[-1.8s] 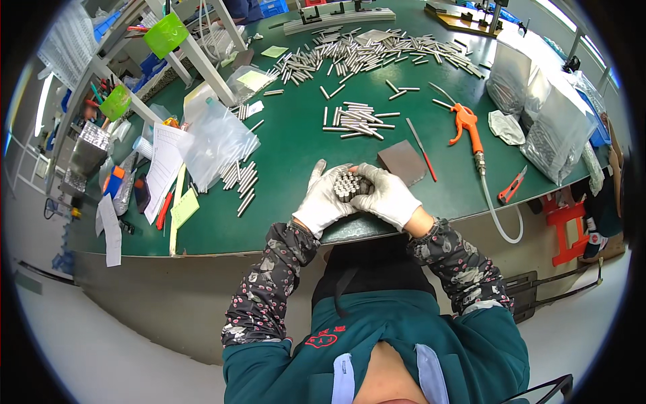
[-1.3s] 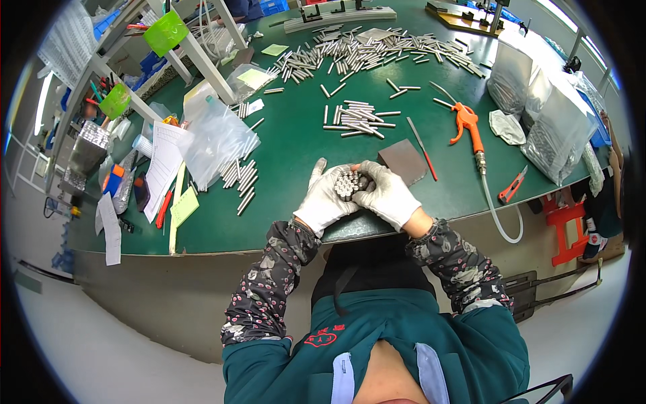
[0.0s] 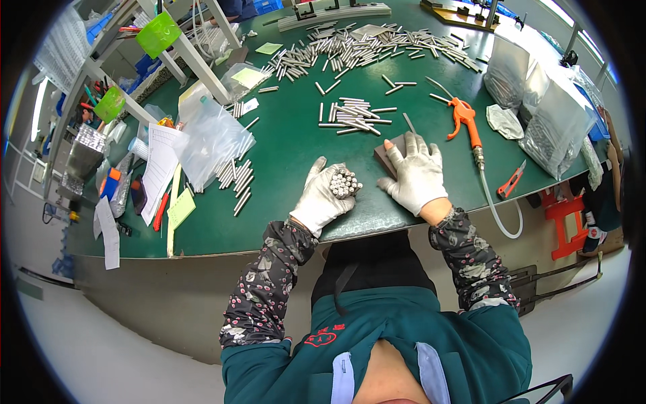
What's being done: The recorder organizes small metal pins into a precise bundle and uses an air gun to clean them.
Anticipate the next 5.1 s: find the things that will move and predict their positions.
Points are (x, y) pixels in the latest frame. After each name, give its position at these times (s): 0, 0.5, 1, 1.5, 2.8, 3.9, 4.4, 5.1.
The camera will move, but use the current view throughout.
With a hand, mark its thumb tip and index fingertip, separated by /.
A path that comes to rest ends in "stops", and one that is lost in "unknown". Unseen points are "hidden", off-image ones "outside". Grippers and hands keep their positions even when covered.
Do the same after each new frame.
bundle of metal pins: (344, 184) (343, 180) (335, 188) (332, 186) (356, 281) stops
orange air gun: (464, 115) (464, 115) (460, 116) (504, 154) (432, 276) (420, 269) (420, 265) (431, 270)
brown sanding block: (390, 156) (394, 151) (402, 161) stops
left hand: (354, 205)/(354, 180) (350, 205)/(346, 170) (348, 206)/(344, 177) (346, 203)/(336, 170) (360, 290)/(361, 271) stops
right hand: (388, 175)/(394, 141) (393, 173)/(394, 144) (465, 126)/(473, 126) (487, 188)/(470, 164) (444, 286)/(452, 277) (436, 278)/(442, 270) (433, 278)/(440, 269) (444, 284)/(451, 275)

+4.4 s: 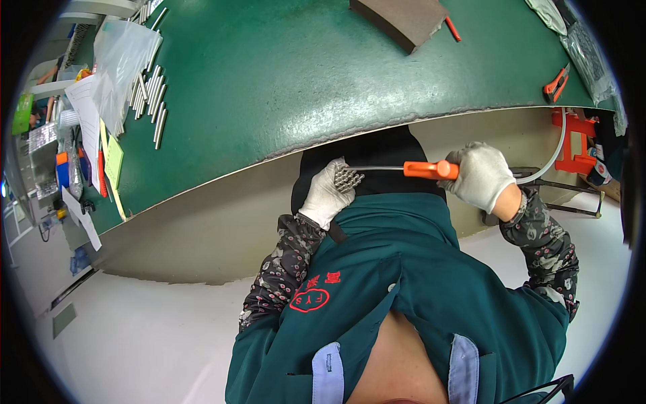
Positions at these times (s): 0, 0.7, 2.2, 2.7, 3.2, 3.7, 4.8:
bundle of metal pins: (347, 179) (344, 178) (355, 178) (288, 54) (292, 53) (305, 58) (300, 59)
orange air gun: (430, 171) (443, 177) outside outside stops
brown sanding block: (402, 17) (402, 17) (402, 17) (402, 17) (357, 1) outside (383, 9)
left hand: (353, 191)/(351, 167) (349, 190)/(348, 163) (365, 197)/(361, 154) (320, 79)/(296, 36) (322, 82)/(306, 36) (326, 88)/(315, 40) (326, 88)/(306, 37)
right hand: (444, 185)/(452, 173) (457, 193)/(466, 181) (492, 1)/outside (446, 12)/outside (355, 54)/outside (370, 17)/outside (381, 36)/outside

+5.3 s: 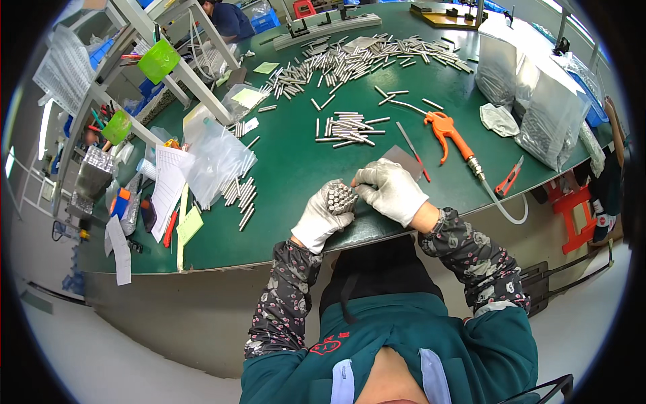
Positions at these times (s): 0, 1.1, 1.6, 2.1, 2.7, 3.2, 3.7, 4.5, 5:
brown sanding block: (403, 163) (403, 163) (403, 163) (403, 163) (403, 163) (403, 163) (388, 167) (380, 149) (382, 151)
left hand: (354, 219)/(348, 186) (357, 219)/(343, 181) (361, 212)/(347, 170) (362, 210)/(338, 161) (361, 205)/(343, 163) (361, 206)/(346, 166) (360, 211)/(351, 174) (360, 214)/(352, 183) (361, 215)/(353, 186)
right hand: (361, 191)/(358, 183) (351, 210)/(347, 189) (350, 204)/(349, 185) (352, 201)/(352, 182) (352, 200)/(352, 183) (358, 198)/(356, 185) (379, 183)/(387, 148) (374, 186)/(368, 158) (376, 182)/(368, 157)

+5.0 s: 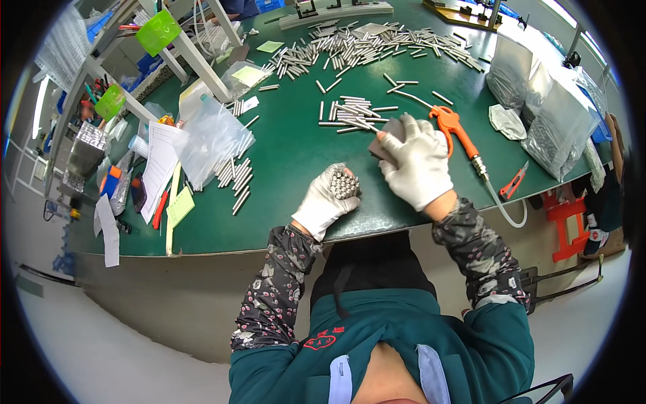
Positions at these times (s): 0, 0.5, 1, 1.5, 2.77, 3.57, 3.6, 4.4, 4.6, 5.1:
brown sanding block: (390, 141) (390, 142) (388, 141) (391, 161) (392, 160) (372, 144) (359, 159) (354, 182) stops
left hand: (361, 206)/(354, 176) (360, 205)/(353, 172) (360, 207)/(354, 174) (359, 206)/(351, 173) (363, 210)/(348, 148) (361, 203)/(350, 155) (357, 195)/(349, 157) (369, 206)/(350, 147) (358, 197)/(355, 148) (359, 189)/(365, 154)
right hand: (380, 174)/(374, 147) (378, 175)/(371, 149) (377, 180)/(372, 150) (386, 182)/(389, 153) (383, 179)/(392, 143) (376, 176)/(366, 151) (368, 190)/(356, 165) (371, 193)/(360, 162) (368, 198)/(355, 172) (369, 199)/(356, 172)

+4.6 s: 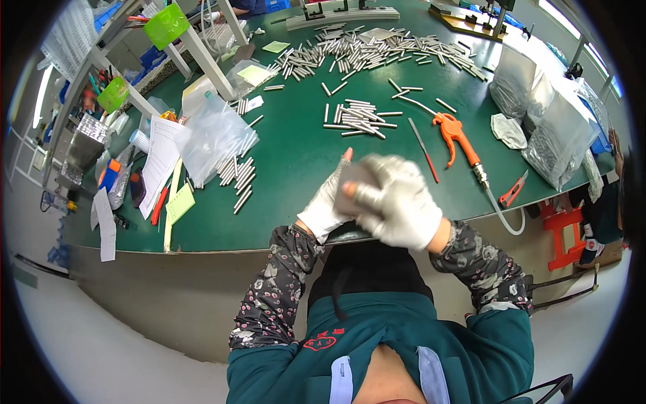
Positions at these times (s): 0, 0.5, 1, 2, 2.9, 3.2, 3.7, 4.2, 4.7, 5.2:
brown sanding block: (359, 191) (360, 188) (361, 186) (405, 163) (405, 163) (405, 163) (405, 163) (405, 163) (398, 155) (367, 175)
left hand: (362, 200)/(360, 151) (364, 192)/(369, 158) (369, 209)/(348, 145) (355, 217)/(334, 153) (361, 213)/(334, 153) (360, 215)/(337, 155) (362, 215)/(340, 156) (357, 212)/(339, 156) (360, 208)/(341, 155) (363, 202)/(343, 154)
right hand: (372, 200)/(361, 175) (373, 202)/(361, 174) (374, 197)/(365, 171) (348, 208)/(346, 188) (346, 204)/(344, 181) (346, 206)/(345, 182) (352, 206)/(347, 186) (359, 196)/(351, 184) (392, 176)/(395, 143) (375, 184)/(368, 163)

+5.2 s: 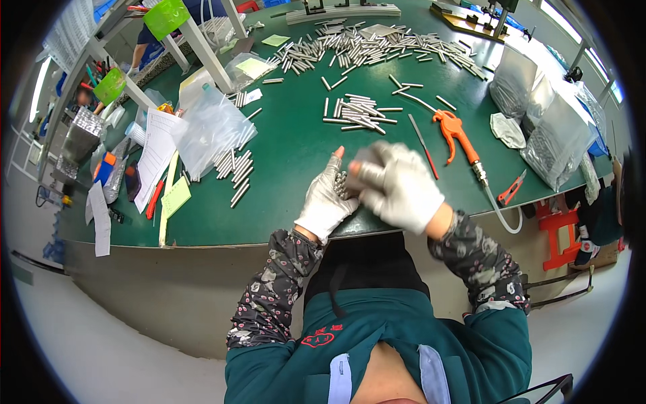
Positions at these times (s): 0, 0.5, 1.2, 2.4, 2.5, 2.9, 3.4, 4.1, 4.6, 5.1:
brown sanding block: (367, 170) (369, 168) hidden hidden hidden (392, 154) (367, 171) (395, 135) (385, 152) (388, 135)
left hand: (362, 197)/(343, 148) (358, 203)/(342, 149) (356, 202)/(343, 150) (356, 201)/(351, 167) (356, 201)/(353, 172) (355, 203)/(350, 175) (356, 201)/(350, 172) (358, 204)/(350, 176) (357, 204)/(351, 176) (357, 199)/(344, 154)
right hand: (376, 179)/(369, 157) (375, 182)/(367, 156) (371, 177)/(371, 169) (360, 173)/(357, 162) (356, 176)/(356, 165) (371, 171)/(377, 148) (371, 199)/(364, 163) (385, 173)/(378, 139) (382, 180)/(379, 141) (377, 167)/(372, 137)

